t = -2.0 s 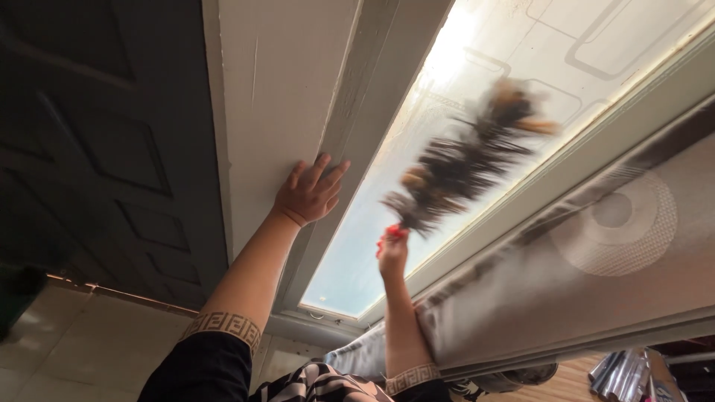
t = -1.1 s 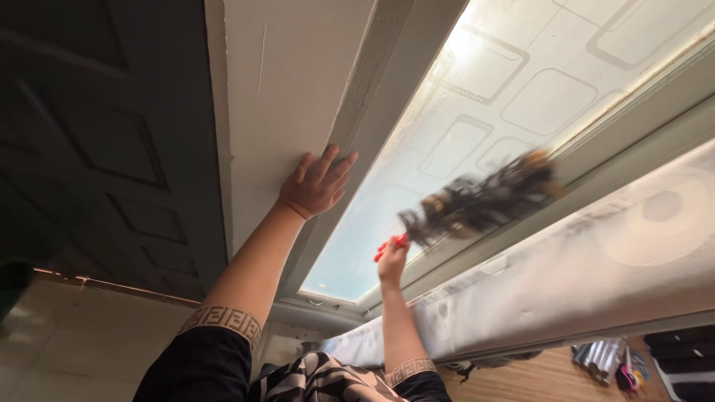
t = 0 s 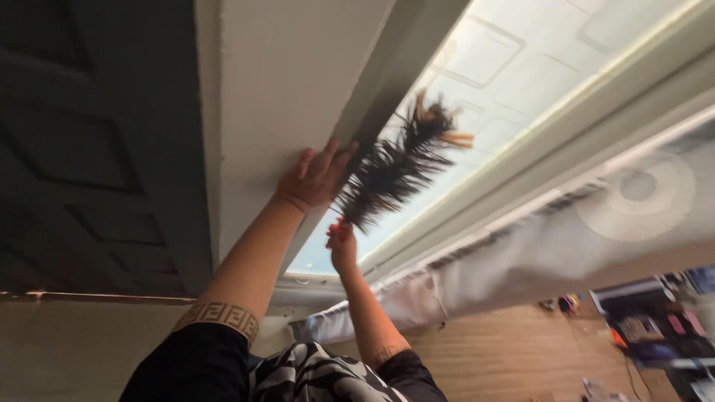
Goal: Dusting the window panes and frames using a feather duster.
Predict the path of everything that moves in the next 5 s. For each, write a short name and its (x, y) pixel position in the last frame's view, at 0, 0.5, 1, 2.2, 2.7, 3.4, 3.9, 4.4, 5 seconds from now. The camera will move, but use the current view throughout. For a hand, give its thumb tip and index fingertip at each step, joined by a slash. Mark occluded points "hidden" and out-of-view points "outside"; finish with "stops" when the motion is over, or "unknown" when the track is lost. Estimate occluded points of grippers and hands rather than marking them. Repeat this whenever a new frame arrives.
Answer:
feather duster with red handle: (393, 170) (345, 248) (376, 310) outside outside outside outside (534, 380) (560, 323)
left hand: (343, 171)/(350, 145) (387, 197)/(405, 178) (385, 269)/(405, 245) outside outside outside outside (492, 374)/(492, 349) (534, 311)/(540, 292)
right hand: (335, 225)/(336, 219) (326, 313)/(333, 314) (348, 395)/(354, 389) outside outside outside outside outside (532, 360)/(536, 357)

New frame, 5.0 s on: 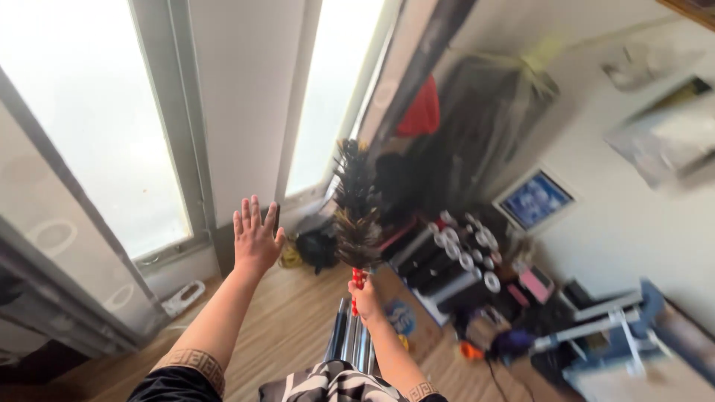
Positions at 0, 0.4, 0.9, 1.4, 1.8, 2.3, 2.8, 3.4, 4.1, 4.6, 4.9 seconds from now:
feather duster with red handle: (356, 212) (364, 172) (330, 121) (300, 65) (323, 37) (317, 38) (320, 62) (257, 87) (225, 94) (178, 125) (101, 177)
left hand: (282, 230)/(273, 202) (279, 205)/(271, 177) (271, 150)/(262, 124) (254, 118)/(246, 97) (235, 122)/(226, 101) (202, 122)/(197, 96) (195, 125)/(190, 99) (197, 121)/(189, 99) (202, 129)/(187, 102) (153, 189)/(117, 173) (103, 241)/(56, 236)
right hand: (348, 280)/(353, 272) (349, 236)/(356, 230) (328, 182)/(333, 177) (295, 136)/(296, 134) (304, 112)/(307, 105) (304, 117)/(306, 114) (306, 130)/(308, 127) (269, 153)/(271, 149) (255, 159)/(258, 155) (221, 197)/(225, 184) (183, 210)/(182, 197)

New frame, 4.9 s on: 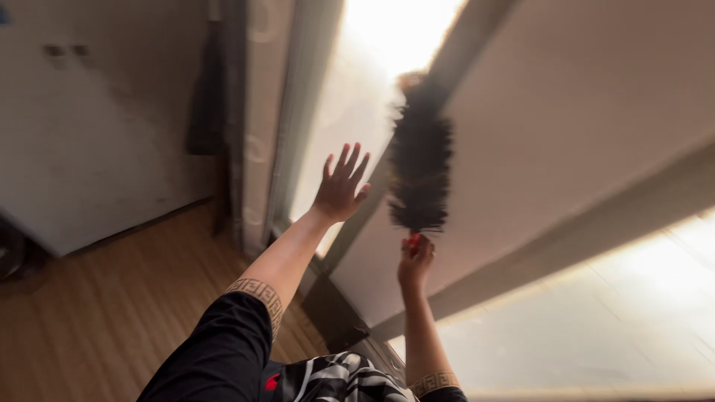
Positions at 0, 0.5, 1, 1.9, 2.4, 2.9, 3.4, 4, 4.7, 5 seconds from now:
feather duster with red handle: (421, 165) (428, 127) (428, 128) (395, 158) (491, 145) (540, 168) (515, 196) (539, 186) (519, 176) (467, 190)
left hand: (367, 186)/(367, 153) (348, 172)/(347, 141) (349, 169)/(353, 136) (365, 158)/(376, 122) (401, 88)/(425, 57) (410, 86)/(426, 61) (405, 87)/(424, 60) (403, 79)/(422, 55) (400, 83)/(417, 59) (401, 85)/(415, 58)
right hand: (406, 239)/(418, 233) (400, 212)/(409, 199) (403, 207)/(413, 198) (382, 229)/(382, 230) (449, 233)/(459, 224) (490, 273)/(507, 267) (485, 290)/(495, 286) (498, 287)/(512, 285) (498, 286)/(509, 278) (493, 291)/(511, 289)

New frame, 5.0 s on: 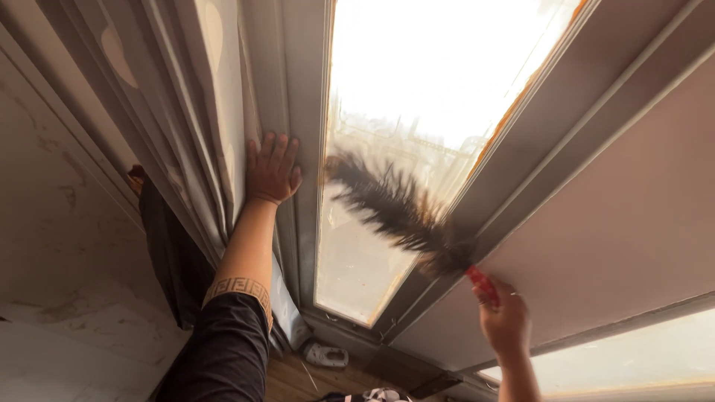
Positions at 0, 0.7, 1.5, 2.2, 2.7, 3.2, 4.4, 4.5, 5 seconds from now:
feather duster with red handle: (402, 216) (416, 197) (392, 188) (370, 200) (370, 188) (395, 186) (389, 218) (361, 224) (412, 225)
right hand: (475, 288)/(488, 277) (494, 274)/(509, 266) (460, 271)/(469, 261) (380, 271)/(384, 264) (374, 264)/(376, 259) (373, 262)/(376, 255) (374, 276)/(376, 271) (365, 284)/(365, 279) (385, 278)/(389, 273)

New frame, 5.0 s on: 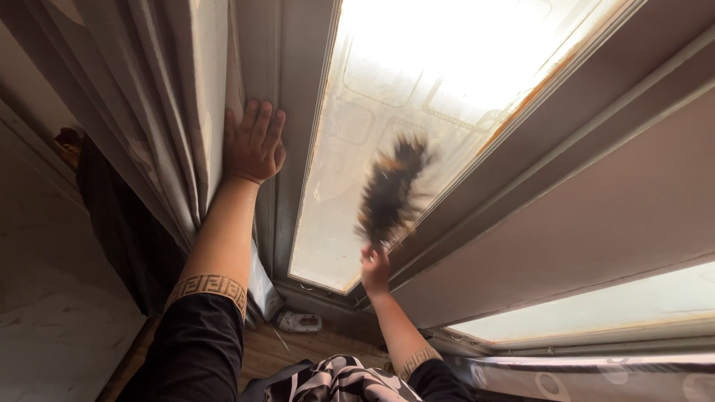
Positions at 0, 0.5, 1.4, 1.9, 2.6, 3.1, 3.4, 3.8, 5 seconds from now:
feather duster with red handle: (391, 195) (415, 179) (490, 198) (476, 220) (426, 245) (492, 146) (391, 180) (351, 114) (333, 265)
left hand: (277, 138)/(280, 110) (274, 137)/(277, 108) (280, 141)/(283, 115) (286, 142)/(287, 114) (288, 137)/(292, 113) (290, 140)/(291, 116) (284, 143)/(272, 115) (284, 143)/(279, 116) (297, 147)/(292, 120)
right hand: (363, 249)/(367, 244) (375, 238)/(376, 236) (410, 256)/(414, 255) (408, 273)/(408, 272) (388, 282)/(388, 283) (402, 221)/(407, 218) (348, 248)/(353, 243) (314, 217)/(323, 210) (386, 301)/(386, 298)

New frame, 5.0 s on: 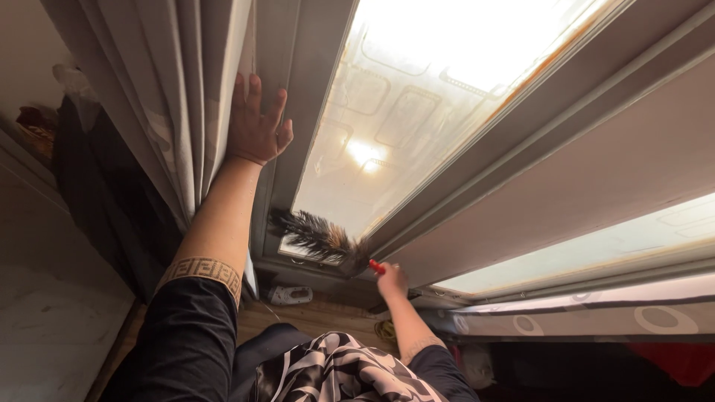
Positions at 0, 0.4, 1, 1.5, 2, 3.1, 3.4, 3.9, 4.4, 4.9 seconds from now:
feather duster with red handle: (324, 240) (336, 214) (360, 194) (388, 222) (356, 244) (380, 263) (383, 281) (439, 225) (406, 234) (401, 243)
left hand: (287, 119)/(282, 89) (290, 119)/(286, 90) (291, 125)/(286, 91) (287, 124)/(283, 93) (290, 128)/(281, 97) (289, 127)/(284, 97) (289, 129)/(287, 99) (290, 132)/(289, 102) stops
right hand: (378, 271)/(378, 269) (401, 246)/(403, 239) (421, 251)/(426, 239) (452, 267)/(460, 254) (420, 271)/(420, 261) (426, 296)/(421, 289) (423, 274)/(414, 269) (471, 196)/(473, 202) (431, 204)/(429, 204) (424, 216)/(427, 219)

